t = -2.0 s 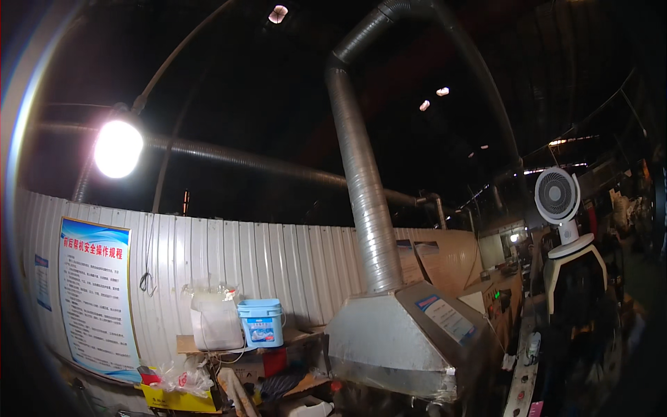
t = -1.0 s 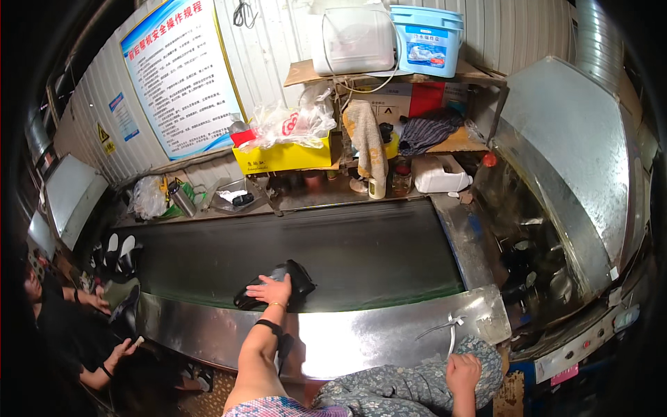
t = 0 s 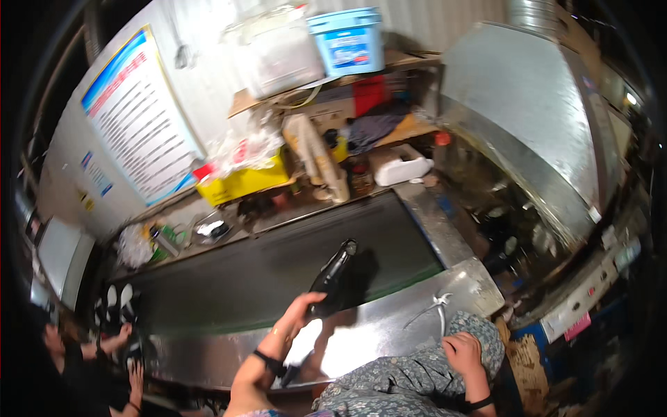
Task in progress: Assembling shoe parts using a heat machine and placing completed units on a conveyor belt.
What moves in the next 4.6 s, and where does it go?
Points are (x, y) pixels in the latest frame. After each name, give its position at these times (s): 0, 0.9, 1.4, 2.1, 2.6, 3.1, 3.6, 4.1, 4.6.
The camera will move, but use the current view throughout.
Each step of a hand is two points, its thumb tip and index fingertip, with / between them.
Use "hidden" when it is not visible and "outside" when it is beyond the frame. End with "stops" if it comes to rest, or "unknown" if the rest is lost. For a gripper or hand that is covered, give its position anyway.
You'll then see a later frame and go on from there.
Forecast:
black ankle boot on a last: (332, 279) (471, 367) (477, 365) (465, 368) (461, 360) (468, 365) (461, 376) (461, 371) (452, 363)
left hand: (323, 297)/(328, 297) (473, 361)/(488, 317) (477, 354)/(499, 318) (486, 343)/(491, 321) (472, 327)/(464, 319) (462, 349)/(465, 341) (498, 346)/(503, 339) (494, 341)/(502, 335) (481, 288)/(473, 306)
right hand: (446, 345)/(447, 341) (479, 347)/(492, 323) (478, 362)/(500, 343) (479, 352)/(486, 350) (468, 359)/(492, 349) (473, 367)/(494, 356) (512, 344)/(500, 330) (497, 343)/(497, 330) (448, 353)/(476, 316)

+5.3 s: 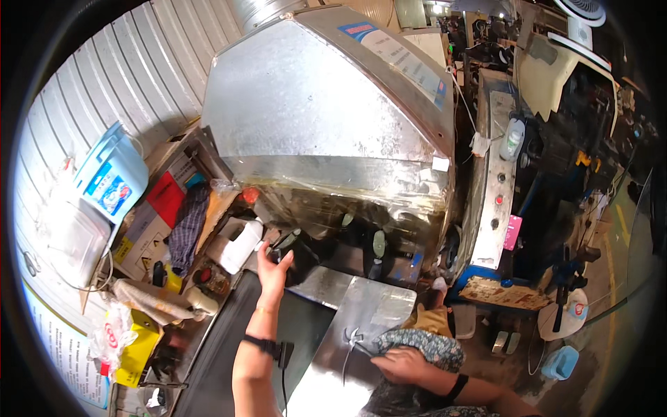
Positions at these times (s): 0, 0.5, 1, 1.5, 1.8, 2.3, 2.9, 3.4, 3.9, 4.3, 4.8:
black ankle boot on a last: (294, 255) (329, 229) stops
left hand: (292, 253)/(273, 242) (339, 263)/(339, 258) unknown
right hand: (381, 366)/(376, 362) (381, 364)/(375, 357) (379, 357)/(377, 353) (382, 360)/(378, 357) (380, 361)/(377, 357) (382, 358)/(379, 354) (387, 359)/(384, 357) (387, 358)/(382, 354) (378, 367)/(372, 358) (438, 349)/(438, 325) (430, 372)/(428, 348)

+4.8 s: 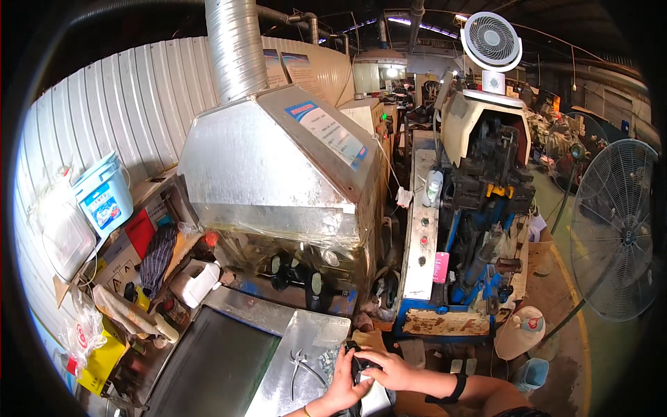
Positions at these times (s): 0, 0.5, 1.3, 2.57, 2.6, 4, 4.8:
black ankle boot on a last: (368, 384) (367, 383) (363, 369) (341, 387) (343, 387) (288, 397) (261, 272)
left hand: (373, 382)/(351, 351) (369, 369)/(364, 337) (357, 362)/(348, 344) (338, 344)/(351, 342) (343, 344)/(355, 343) (261, 377)/(266, 379) (255, 290)/(246, 280)
right hand: (363, 373)/(357, 353) (383, 386)/(378, 384) (365, 371)/(370, 357) (378, 373)/(375, 358) (381, 363)/(376, 353) (309, 393)/(303, 386) (336, 390)/(333, 385)

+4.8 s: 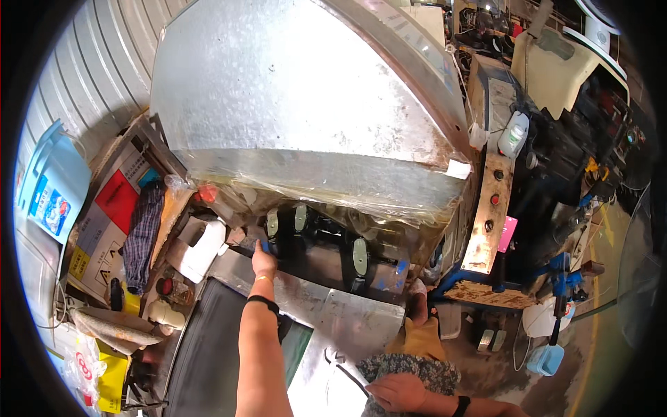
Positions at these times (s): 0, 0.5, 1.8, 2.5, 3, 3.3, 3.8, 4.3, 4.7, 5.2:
left hand: (269, 253)/(257, 238) (314, 390)/(313, 382) outside (428, 403)/(412, 364) (431, 393)/(418, 369) (427, 384)/(416, 355) (419, 392)/(405, 368) (385, 392)/(385, 373) outside/(376, 401) (407, 369)/(422, 359)
right hand: (380, 398)/(375, 390) (379, 387)/(377, 385) (372, 392)/(367, 388) (415, 388)/(410, 362) (430, 392)/(427, 372) (447, 389)/(439, 386) (425, 398)/(429, 383) (419, 405)/(427, 376) outside/(428, 386) (431, 407)/(434, 374)

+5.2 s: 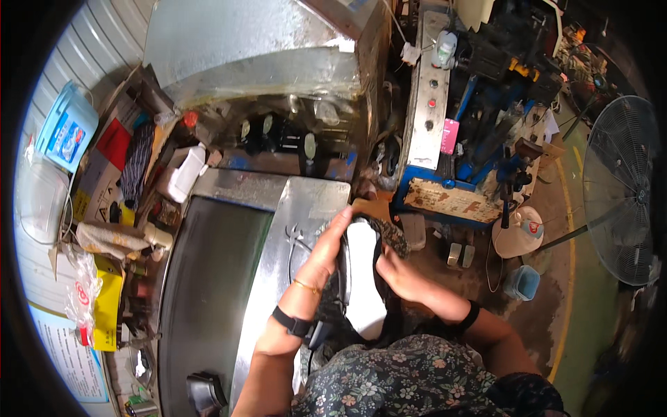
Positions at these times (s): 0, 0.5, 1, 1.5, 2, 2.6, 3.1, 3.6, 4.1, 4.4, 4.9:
black ankle boot on a last: (363, 279) (363, 275) (296, 302) (236, 170) (285, 151) stops
black ankle boot on a last: (206, 393) (206, 393) (206, 393) (206, 393) (206, 393) (212, 377) (185, 337) (215, 311) (363, 282) (369, 273) (372, 267)
left hand: (345, 210)/(362, 210) (366, 223)/(372, 215) (281, 257)/(287, 260) (227, 175)/(211, 171) (284, 185)/(270, 179) (205, 387)/(207, 400) (206, 356)/(190, 359) (226, 346)/(233, 339) (375, 274)/(345, 215) (383, 258)/(356, 215) (381, 248)/(366, 206)
right hand: (376, 259)/(379, 234) (374, 221)/(360, 216) (296, 317)/(279, 302) (326, 247)/(322, 243) (329, 247)/(324, 242) (335, 239)/(331, 236) (332, 246)/(328, 243) (326, 246)/(320, 236) (368, 252)/(360, 217) (373, 249)/(365, 221) (389, 255)/(386, 234)

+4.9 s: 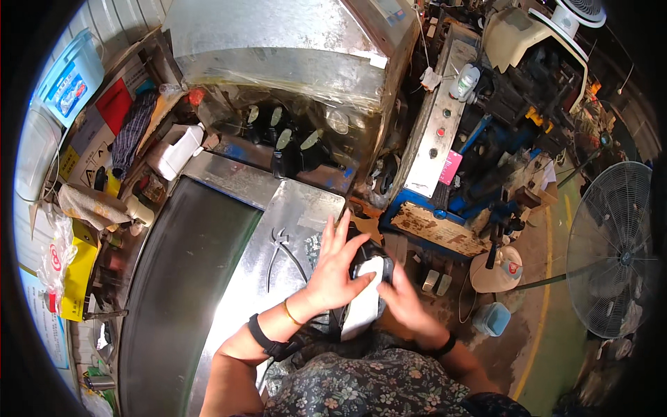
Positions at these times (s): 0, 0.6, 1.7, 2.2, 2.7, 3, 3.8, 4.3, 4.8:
black ankle boot on a last: (363, 295) (355, 292) (356, 297) (361, 302) (360, 294) (346, 300) (223, 125) (245, 123) (235, 131)
left hand: (370, 273)/(364, 229) (358, 267)/(349, 240) (338, 286)/(333, 270) (366, 249)/(365, 239) (361, 248)/(366, 236) (315, 225)/(329, 230) (216, 141)/(203, 133) (229, 157)/(217, 148) (352, 289)/(359, 281)
right hand: (376, 280)/(376, 259) (371, 270)/(371, 268) (371, 287)/(383, 262) (384, 241)/(365, 233) (371, 251)/(361, 236) (341, 285)/(345, 235) (321, 260)/(316, 254) (319, 277)/(317, 271) (320, 273)/(315, 251)

